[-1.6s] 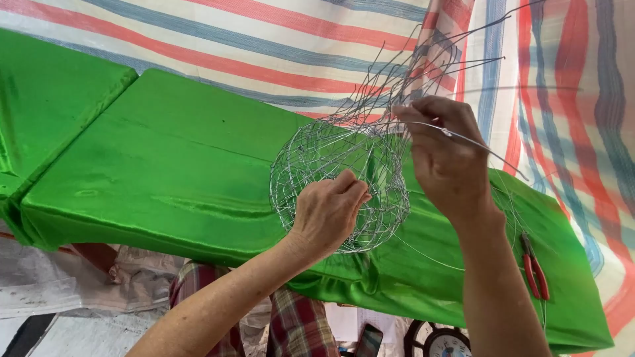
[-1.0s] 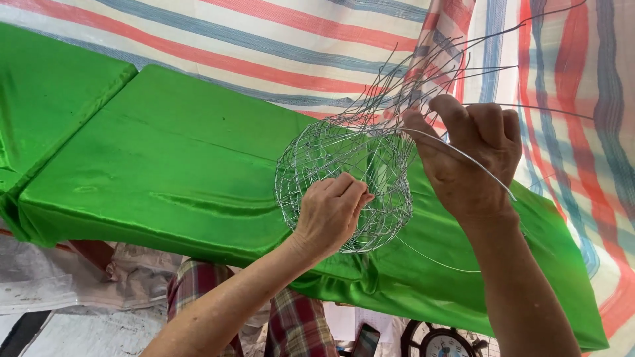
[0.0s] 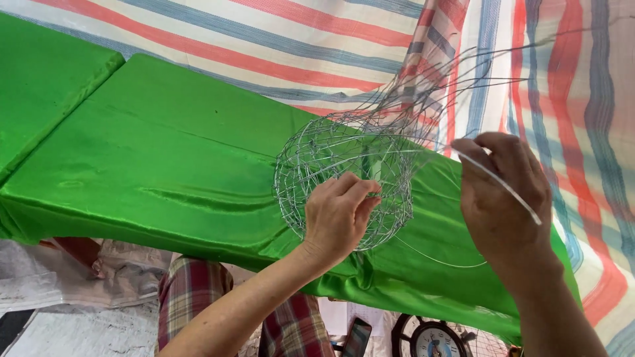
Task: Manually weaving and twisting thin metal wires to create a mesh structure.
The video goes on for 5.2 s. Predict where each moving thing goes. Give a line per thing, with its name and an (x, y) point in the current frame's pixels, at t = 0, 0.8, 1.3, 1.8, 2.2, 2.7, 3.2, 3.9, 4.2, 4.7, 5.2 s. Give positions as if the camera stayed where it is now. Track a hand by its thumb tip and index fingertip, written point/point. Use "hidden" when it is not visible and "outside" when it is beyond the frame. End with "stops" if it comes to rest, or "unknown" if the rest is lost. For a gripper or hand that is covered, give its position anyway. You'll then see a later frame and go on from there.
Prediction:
woven wire mesh basket: (345, 177) (349, 177) (348, 178) (346, 177) (355, 171) (371, 171) (376, 174) (370, 177) (366, 176) (357, 173) (361, 172)
left hand: (376, 193)/(375, 192) (373, 191)/(374, 188) (371, 189)/(372, 190) (370, 188)/(371, 187) (378, 181)/(378, 180) (383, 189)/(384, 182) (383, 189)/(379, 189) (376, 182)/(374, 189) (376, 185)/(375, 186) (374, 182)/(374, 183) (380, 184)/(379, 179)
right hand: (468, 157)/(459, 144) (438, 159)/(448, 126) (432, 69)/(425, 63) (360, 43)/(361, 56) (433, 144)/(431, 138) (413, 139)/(413, 131) (417, 147)/(416, 149) (392, 153)/(385, 158) (402, 146)/(391, 148) (382, 159)/(377, 155) (397, 146)/(394, 144)

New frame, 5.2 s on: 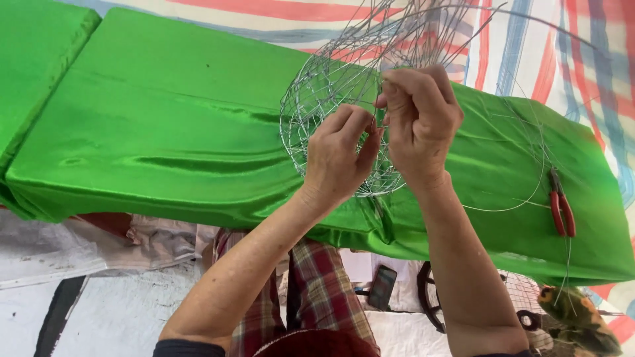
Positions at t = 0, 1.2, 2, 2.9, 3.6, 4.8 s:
woven wire mesh basket: (348, 119) (351, 119) (359, 122) (372, 122) (372, 118) (353, 121)
left hand: (374, 131)/(371, 126) (375, 96)/(365, 139) (366, 106)/(365, 128) (391, 71)/(380, 77) (375, 70)/(370, 76) (363, 140)/(383, 87)
right hand: (387, 79)/(383, 77) (386, 74)/(378, 92) (384, 134)/(382, 131) (376, 139)/(388, 131) (373, 139)/(381, 120) (377, 150)/(377, 155)

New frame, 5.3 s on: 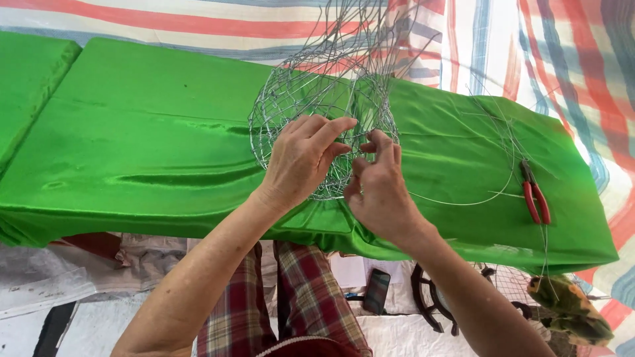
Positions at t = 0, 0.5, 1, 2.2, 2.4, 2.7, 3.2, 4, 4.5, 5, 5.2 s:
woven wire mesh basket: (326, 125) (323, 125) (318, 124) (325, 121) (322, 120) (323, 118) (325, 120) (319, 126) (317, 127) stops
left hand: (351, 145)/(354, 119) (340, 139)/(343, 119) (336, 136)/(342, 120) (340, 196)/(345, 116) (332, 198)/(341, 114) (345, 196)/(338, 110) (345, 143)/(345, 113) (340, 134)/(338, 137) (344, 129)/(335, 134) (337, 119)/(335, 118) (327, 139)/(333, 125)
right hand: (353, 183)/(356, 177) (325, 211)/(324, 210) (328, 216)/(328, 222) (360, 202)/(353, 198) (364, 218)/(356, 188) (351, 181)/(373, 149) (383, 163)/(348, 152) (403, 146)/(357, 173) (387, 167)/(344, 193) (397, 149)/(371, 182) (394, 143)/(374, 178)

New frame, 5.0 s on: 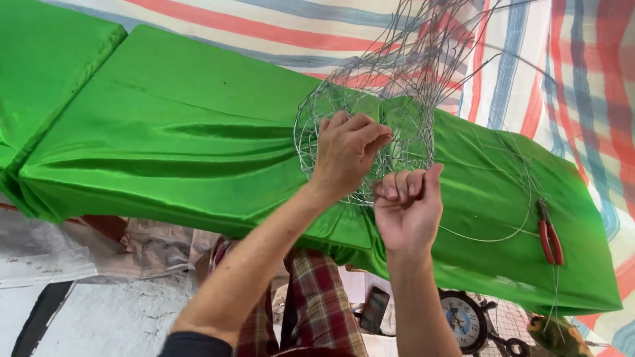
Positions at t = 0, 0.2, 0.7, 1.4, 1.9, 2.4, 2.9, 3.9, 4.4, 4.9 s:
woven wire mesh basket: (366, 137) (366, 140) (363, 143) (358, 142) (360, 137) (361, 139) (360, 138) (362, 131) (381, 108) (405, 112)
left hand: (391, 133)/(387, 132) (378, 151)/(385, 138) (385, 144)/(385, 146) (392, 148)/(387, 150) (387, 141)/(383, 149) (386, 136)/(378, 151) (386, 135)/(386, 136) (376, 126)/(386, 111) (386, 73)/(403, 49) (386, 85)/(401, 62)
right hand: (443, 167)/(415, 195) (440, 161)/(419, 192) (412, 137)/(386, 184) (432, 38)/(424, 86) (403, 73)/(392, 93) (401, 98)/(398, 101) (403, 99)/(401, 97) (442, 110)/(464, 82) (343, 236)/(346, 225) (367, 149)/(367, 132)

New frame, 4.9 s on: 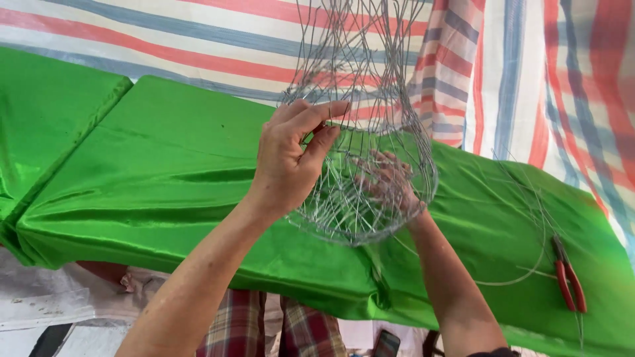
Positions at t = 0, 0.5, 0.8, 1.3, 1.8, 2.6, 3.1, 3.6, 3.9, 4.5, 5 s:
woven wire mesh basket: (358, 156) (343, 166) (330, 184) (320, 191) (316, 190) (327, 193) stops
left hand: (338, 128)/(350, 107) (317, 154)/(332, 129) (331, 192)/(344, 172) (345, 210)/(350, 190) (324, 195)/(337, 181) (352, 187)/(340, 203) (334, 168)/(359, 162) (326, 174)/(360, 163) (343, 176)/(354, 168) (340, 159)/(348, 169) (348, 165)/(359, 151)
right hand: (354, 181)/(354, 163) (365, 156)/(368, 140) (404, 142)/(396, 144) (366, 205)/(369, 189) (376, 165)/(374, 166) (381, 170)/(379, 173) (387, 170)/(384, 172) (387, 171)/(383, 173) (390, 168)/(387, 172) (374, 172)/(394, 167) (350, 177)/(351, 183)

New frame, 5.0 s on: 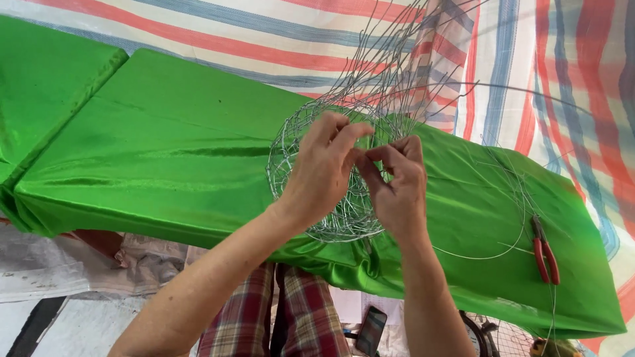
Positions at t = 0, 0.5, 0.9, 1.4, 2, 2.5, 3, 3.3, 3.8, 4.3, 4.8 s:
left hand: (361, 142)/(372, 128) (348, 174)/(367, 163) (366, 173)/(360, 179) (363, 171)/(354, 186) (366, 177)/(352, 183) (366, 172)/(349, 176) (369, 184)/(355, 178) (364, 171)/(357, 175) (364, 164)/(352, 171) (365, 163)/(351, 176) (372, 167)/(352, 174)
right hand: (360, 155)/(360, 160) (381, 155)/(378, 164) (370, 168)/(368, 172) (391, 185)/(371, 179) (364, 209)/(369, 161) (360, 200)/(361, 157) (364, 196)/(367, 160) (374, 197)/(373, 190) (364, 197)/(358, 198) (363, 188)/(361, 191) (363, 173)/(368, 174)

